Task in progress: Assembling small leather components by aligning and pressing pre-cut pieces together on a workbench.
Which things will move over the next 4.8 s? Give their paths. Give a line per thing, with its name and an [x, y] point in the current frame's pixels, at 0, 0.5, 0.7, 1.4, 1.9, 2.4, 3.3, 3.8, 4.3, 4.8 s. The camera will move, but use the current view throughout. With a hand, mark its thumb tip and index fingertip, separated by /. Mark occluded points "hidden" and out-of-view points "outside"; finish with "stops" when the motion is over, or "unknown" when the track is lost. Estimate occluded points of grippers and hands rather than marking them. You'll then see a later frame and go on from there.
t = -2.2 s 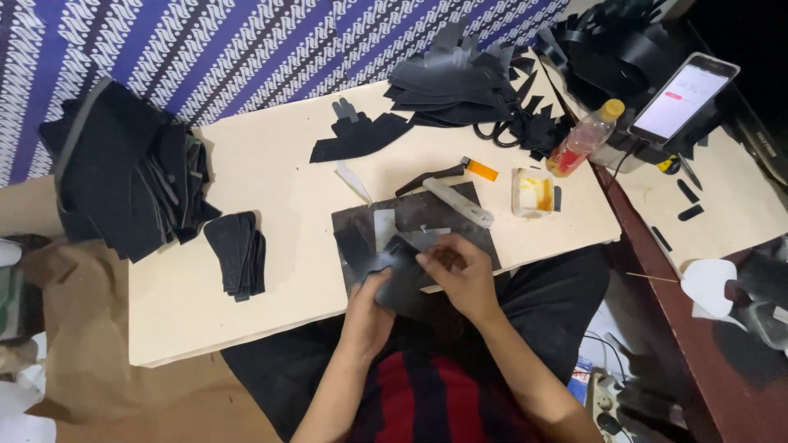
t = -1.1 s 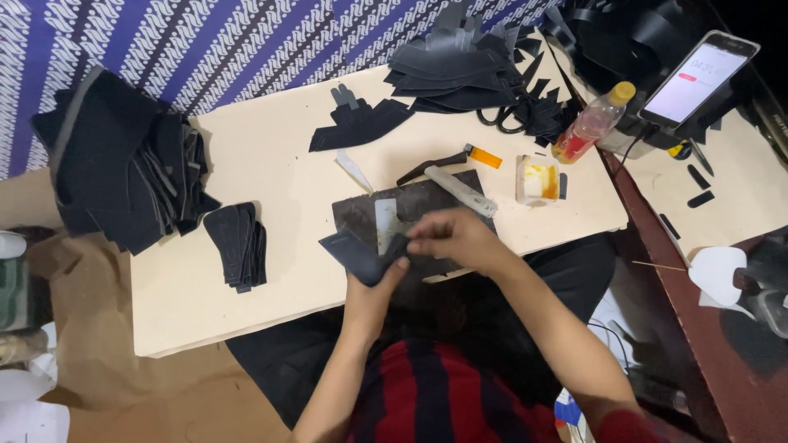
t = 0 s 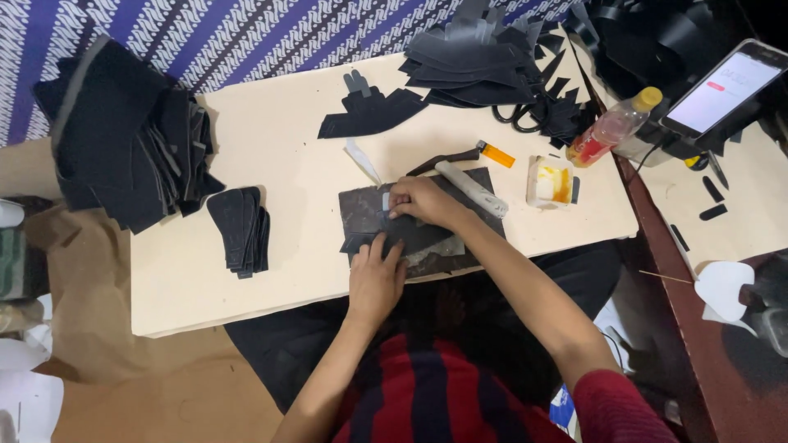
hammer with pale handle: [462, 182] [462, 182] [462, 182] [462, 182] [462, 182] [462, 182] [462, 182] [452, 176] [435, 175] [435, 200]
thin metal punch: hidden hidden hidden hidden [357, 220] [375, 220] [376, 222] [391, 219] [397, 219] [398, 218]
left hand: [403, 264]/[400, 243] [405, 265]/[397, 232] [405, 265]/[396, 233] [407, 267]/[399, 232] [363, 224]/[369, 214] [387, 221]/[388, 218] [388, 220]/[389, 221] [397, 223]/[398, 229] stops
right hand: [389, 217]/[394, 208] [394, 215]/[396, 214] [401, 222]/[397, 217] [402, 221]/[397, 214] [403, 223]/[399, 216] [402, 220]/[397, 214] [404, 220]/[396, 213] [431, 179]/[437, 162] [436, 190]/[439, 180] [435, 214]/[440, 215]

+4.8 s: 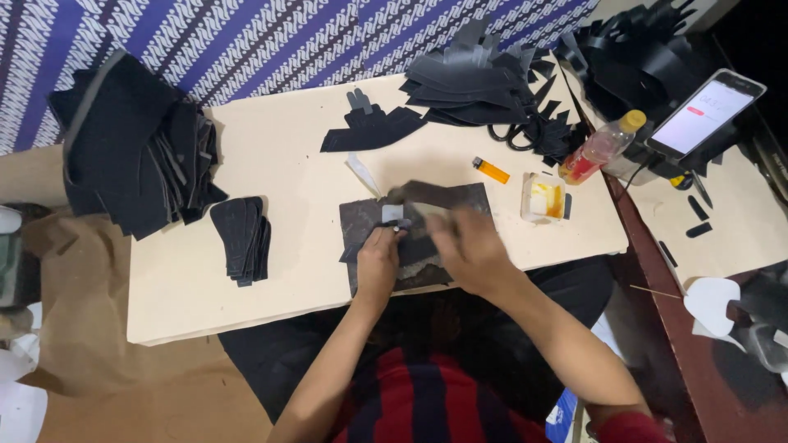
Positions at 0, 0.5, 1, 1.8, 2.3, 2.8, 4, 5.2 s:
black leather piece with tab: [409, 247] [407, 248] [401, 243] [405, 245] [406, 246] [405, 243] [399, 242] [403, 180]
hammer with pale handle: [435, 209] [433, 237] [441, 238] [441, 239] [440, 223] [461, 202] [467, 196] [467, 196]
thin metal punch: [396, 229] [390, 230] [351, 222] [380, 229] [395, 230] [372, 222] [335, 212] [340, 229]
left hand: [400, 234]/[398, 241] [397, 230]/[393, 241] [360, 223]/[363, 229] [391, 230]/[393, 233] [399, 236]/[401, 236] [385, 224]/[380, 235] [353, 212]/[354, 217] [343, 231]/[353, 239]
right hand: [434, 224]/[439, 224] [432, 244]/[437, 254] [441, 246]/[443, 254] [440, 250]/[442, 253] [439, 229]/[444, 246] [454, 213]/[468, 210] [419, 253]/[423, 237] [412, 195]/[426, 181]

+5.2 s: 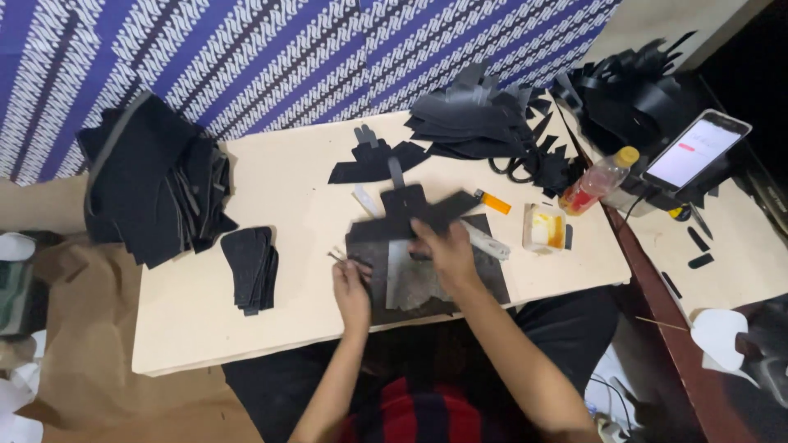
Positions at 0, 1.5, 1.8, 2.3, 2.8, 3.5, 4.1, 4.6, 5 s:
black leather piece with tab: [406, 213] [376, 164] stops
black leather piece with tab: [465, 108] [451, 122] [388, 270] [399, 293] [406, 304] [399, 303] [410, 287] stops
thin metal punch: [345, 260] [326, 280] hidden hidden hidden hidden hidden hidden hidden
left hand: [348, 262]/[357, 269] [341, 271]/[338, 273] [395, 269]/[387, 257] [421, 302]/[399, 279] [409, 295]/[404, 282] [425, 296]/[399, 278] [380, 293]/[386, 296] [405, 306]/[400, 274] [404, 308]/[403, 277]
right hand: [416, 227]/[429, 213] [445, 159]/[464, 153] [399, 302]/[409, 286] [447, 290]/[438, 283] [434, 290]/[436, 291] [426, 297]/[425, 277] [397, 271]/[394, 260] [400, 265]/[399, 257] [399, 264]/[401, 258]

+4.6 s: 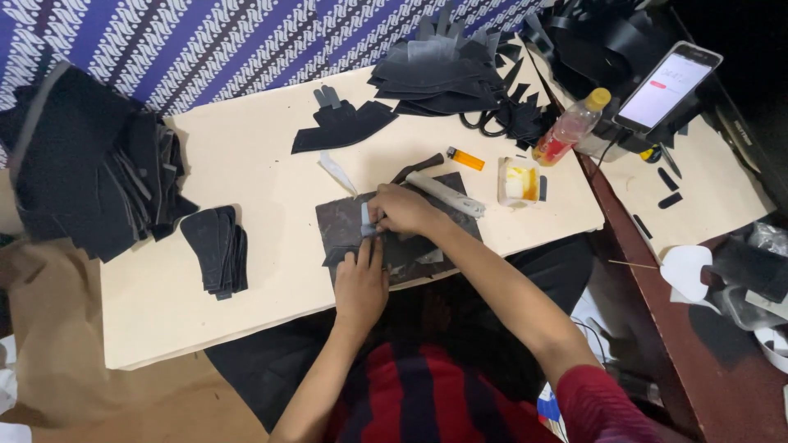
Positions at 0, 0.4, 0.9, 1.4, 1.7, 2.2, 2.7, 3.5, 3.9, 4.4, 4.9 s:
thin metal punch: hidden hidden hidden hidden hidden hidden hidden hidden [338, 238] [356, 231] [357, 232]
left hand: [385, 270]/[378, 239] [385, 273]/[381, 242] [384, 274]/[384, 246] [385, 278]/[374, 262] [387, 277]/[375, 257] [386, 275]/[379, 247] [386, 276]/[377, 243] [383, 277]/[379, 246] [345, 239]/[352, 245] [365, 232]/[368, 232] [368, 232]/[373, 233]

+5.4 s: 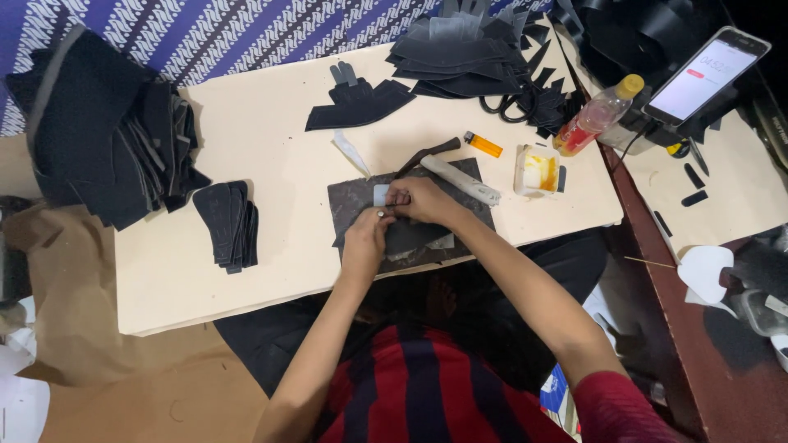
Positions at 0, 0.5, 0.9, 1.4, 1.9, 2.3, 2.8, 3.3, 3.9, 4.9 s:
hammer with pale handle: [451, 174] [440, 166] [430, 171] [464, 202] [433, 230] [436, 231] [435, 230] [433, 228] [426, 221] [446, 173]
thin metal punch: [380, 214] [389, 215] [391, 213] [392, 212] [376, 206] [354, 209] [378, 213] [388, 215] [393, 212] [373, 217]
left hand: [389, 217]/[391, 219] [393, 219]/[395, 222] [394, 218]/[393, 222] [394, 218]/[394, 218] [380, 209]/[378, 219] [365, 208]/[366, 210] [380, 213]/[390, 215] [387, 218]/[397, 218] [384, 221]/[395, 216] [383, 220]/[386, 222]
right hand: [389, 214]/[389, 200] [429, 175]/[444, 158] [438, 175]/[437, 185] [467, 206]/[443, 199] [432, 234]/[441, 242] [434, 233]/[436, 249] [435, 232]/[438, 238] [434, 233]/[436, 238] [425, 223]/[438, 230] [415, 184]/[408, 182]

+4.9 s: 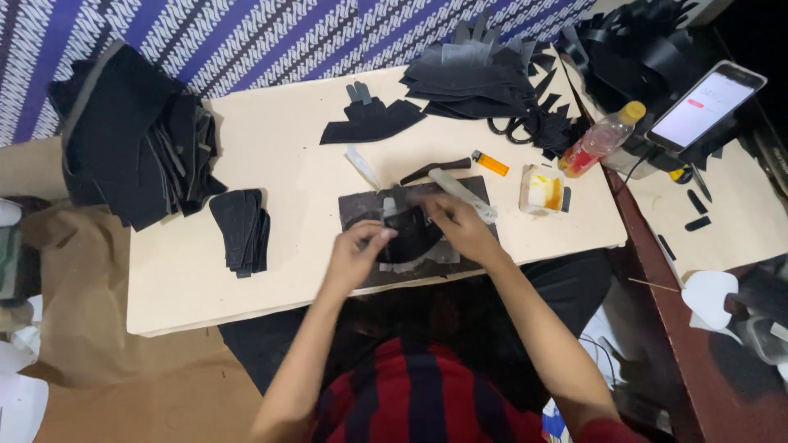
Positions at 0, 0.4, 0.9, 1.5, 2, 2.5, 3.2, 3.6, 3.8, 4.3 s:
black leather piece with tab: [405, 236] [412, 260] [407, 271] [416, 276] [411, 273] [392, 247] [429, 255] stops
thin metal punch: [380, 229] [384, 247] [382, 251] [391, 256] [389, 253] [361, 239] [350, 222] [374, 235] stops
left hand: [390, 232]/[393, 234] [391, 249]/[398, 251] [390, 262]/[398, 263] [398, 274]/[405, 278] [394, 264]/[406, 272] [361, 236]/[375, 230] [361, 236]/[357, 225] [400, 238]/[395, 249] [407, 237]/[400, 244] [406, 239]/[401, 240]
right hand: [422, 198]/[415, 197] [415, 246]/[418, 244] [402, 268]/[406, 266] [414, 264]/[415, 240] [415, 263]/[416, 241] [459, 241]/[461, 251] [422, 262]/[430, 240] [419, 265]/[429, 245] [419, 262]/[429, 241] [421, 272]/[430, 254]

